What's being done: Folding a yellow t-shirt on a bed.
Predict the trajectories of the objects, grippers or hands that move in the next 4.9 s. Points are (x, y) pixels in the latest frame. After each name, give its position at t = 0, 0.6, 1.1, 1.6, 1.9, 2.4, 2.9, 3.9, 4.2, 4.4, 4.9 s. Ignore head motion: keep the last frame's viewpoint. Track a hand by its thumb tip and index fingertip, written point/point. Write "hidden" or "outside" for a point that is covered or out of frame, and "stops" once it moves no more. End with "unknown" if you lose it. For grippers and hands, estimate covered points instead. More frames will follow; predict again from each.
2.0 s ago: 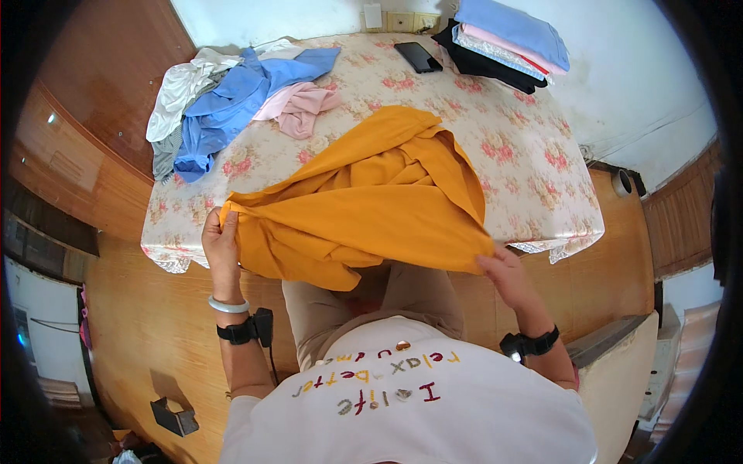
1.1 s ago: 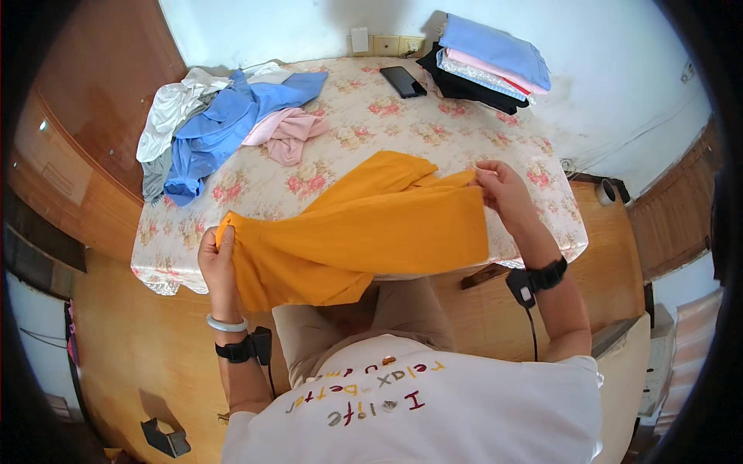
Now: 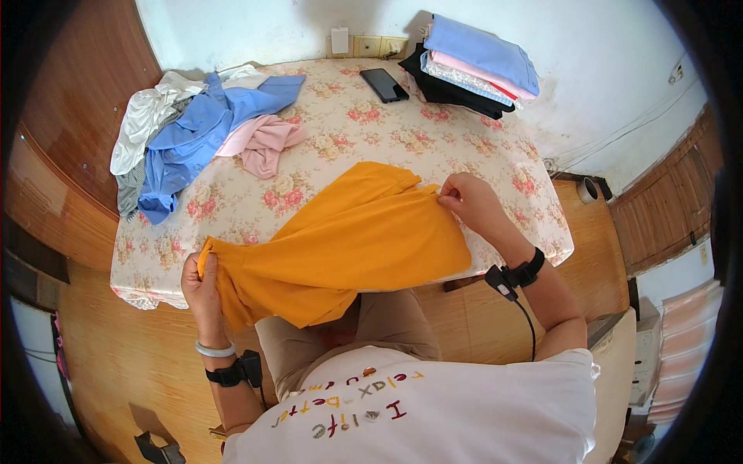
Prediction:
yellow t-shirt: (346, 244) (344, 240) (341, 242) (338, 243) (338, 242) (338, 241) (337, 240) (300, 223) (309, 245) (304, 252) (329, 246)
left hand: (209, 255)/(214, 260) (210, 256)/(214, 261) (205, 257)/(208, 266) (196, 262)/(199, 266) (198, 262)/(201, 267) (199, 260)/(201, 267) (196, 259)/(200, 264) (78, 201)/(80, 196) (114, 220)/(108, 222) (85, 241)/(80, 242) (150, 153)/(134, 152)
right hand: (443, 201)/(445, 193) (431, 188)/(433, 183) (429, 191)/(428, 185) (435, 189)/(433, 187) (426, 190)/(425, 182) (425, 181)/(426, 177) (453, 160)/(454, 157) (524, 118)/(526, 116) (530, 139)/(534, 137) (565, 158)/(568, 155) (533, 139)/(534, 137)

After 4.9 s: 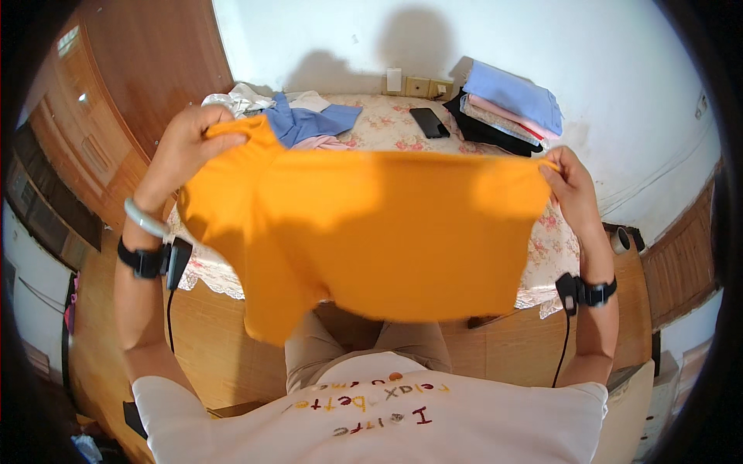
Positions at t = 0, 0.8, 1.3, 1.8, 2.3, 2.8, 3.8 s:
yellow t-shirt: (366, 232) (397, 233) (408, 244) stops
left hand: (240, 138)/(227, 135) (322, 296)/(323, 286) (331, 318)/(333, 310) stops
right hand: (543, 169)/(544, 167) (533, 265)/(535, 261) (537, 281)/(538, 273) (524, 262)/(525, 260) (506, 223)/(508, 227) (504, 243)/(500, 233) (505, 212)/(507, 208)

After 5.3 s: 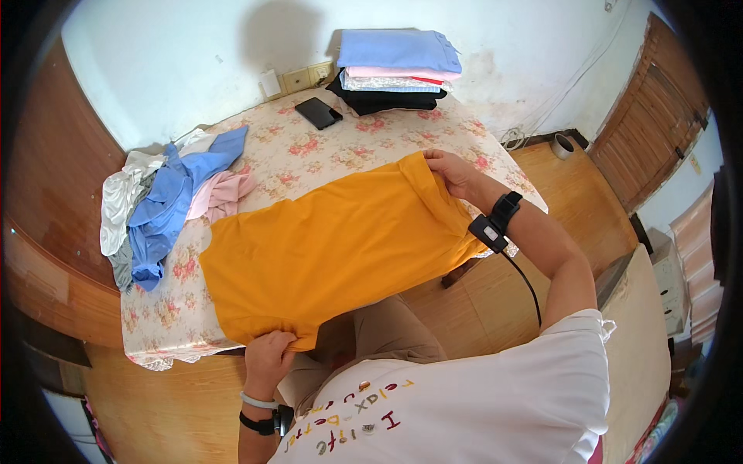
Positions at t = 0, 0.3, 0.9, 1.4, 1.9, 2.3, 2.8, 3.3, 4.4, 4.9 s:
right hand: (416, 160)/(409, 159) (422, 159)/(414, 159) (418, 163)/(411, 166) (449, 169)/(450, 165) (459, 220)/(465, 218) (477, 236)/(487, 236) (461, 199)/(466, 203) (460, 186)/(465, 190) (466, 219)/(468, 213) (477, 240)/(482, 223)

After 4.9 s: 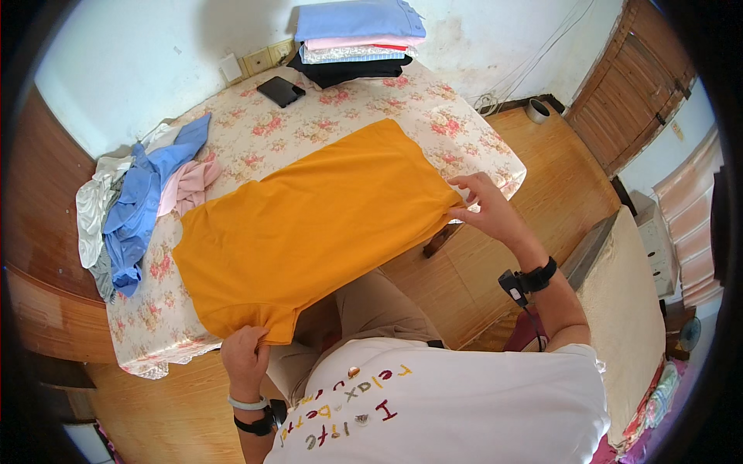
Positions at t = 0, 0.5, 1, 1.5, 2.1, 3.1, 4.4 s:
yellow t-shirt: (313, 224) (311, 225) (311, 228) (311, 228) (311, 228) (286, 239) (299, 235)
left hand: (263, 340)/(262, 332) (261, 342)/(261, 334) (265, 342)/(265, 334) (268, 344)/(267, 335) (270, 343)/(270, 333) (295, 337)/(288, 326) (192, 223)/(185, 232)
right hand: (453, 205)/(457, 187) (458, 203)/(460, 200) (415, 143)/(416, 138) (388, 124)/(383, 120) (433, 237)/(415, 209) (381, 204)/(375, 173) (373, 211)/(373, 177)

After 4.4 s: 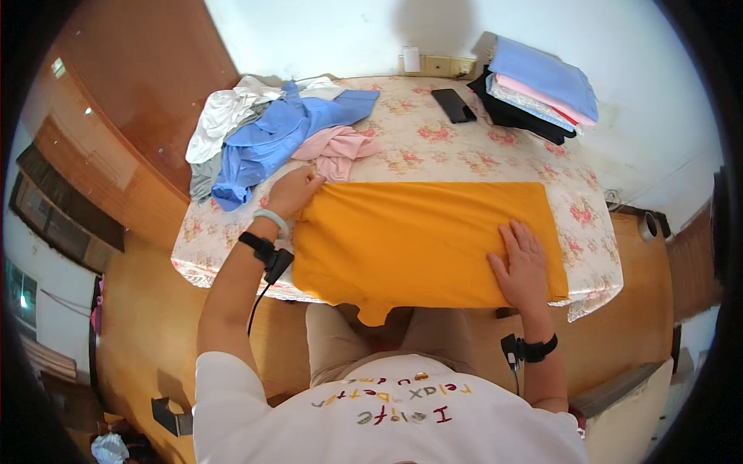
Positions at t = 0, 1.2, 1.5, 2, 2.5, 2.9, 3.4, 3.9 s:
yellow t-shirt: (420, 245) (430, 233) (429, 237) (434, 235) (429, 235) (426, 234) (422, 235) (417, 236)
left hand: (323, 181)/(310, 184) (318, 163)/(314, 163) (352, 181)/(344, 160) (358, 207)/(344, 169) (355, 215)/(346, 178) (358, 249)/(354, 207) (358, 270)/(351, 230) (309, 288)/(305, 252)
right hand: (494, 257)/(507, 228) (547, 179)/(552, 181) (513, 193)/(516, 172) (517, 196)/(529, 177) (474, 192)/(485, 166) (499, 236)/(509, 203) (470, 268)/(483, 230) (520, 286)/(530, 255)

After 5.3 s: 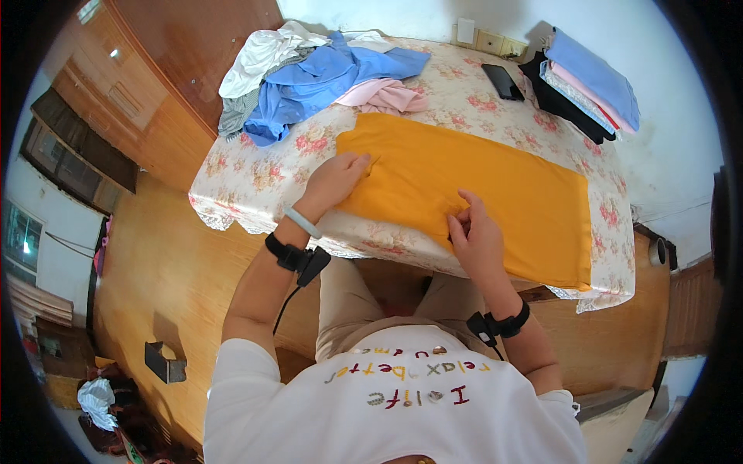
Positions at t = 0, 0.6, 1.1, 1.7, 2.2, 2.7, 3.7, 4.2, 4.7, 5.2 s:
left hand: (367, 161)/(359, 172) (354, 195)/(349, 184) (411, 210)/(408, 171) (401, 206)/(390, 167) (391, 206)/(380, 168) (371, 199)/(364, 163) (423, 222)/(426, 182) (431, 228)/(435, 190) stops
right hand: (451, 218)/(462, 196) (450, 222)/(458, 205) (452, 223)/(457, 207) (457, 222)/(459, 206) (454, 224)/(458, 211) (442, 219)/(453, 196) (469, 232)/(489, 202) (557, 230)/(577, 212) (528, 210)/(539, 182) (525, 194)/(535, 170)

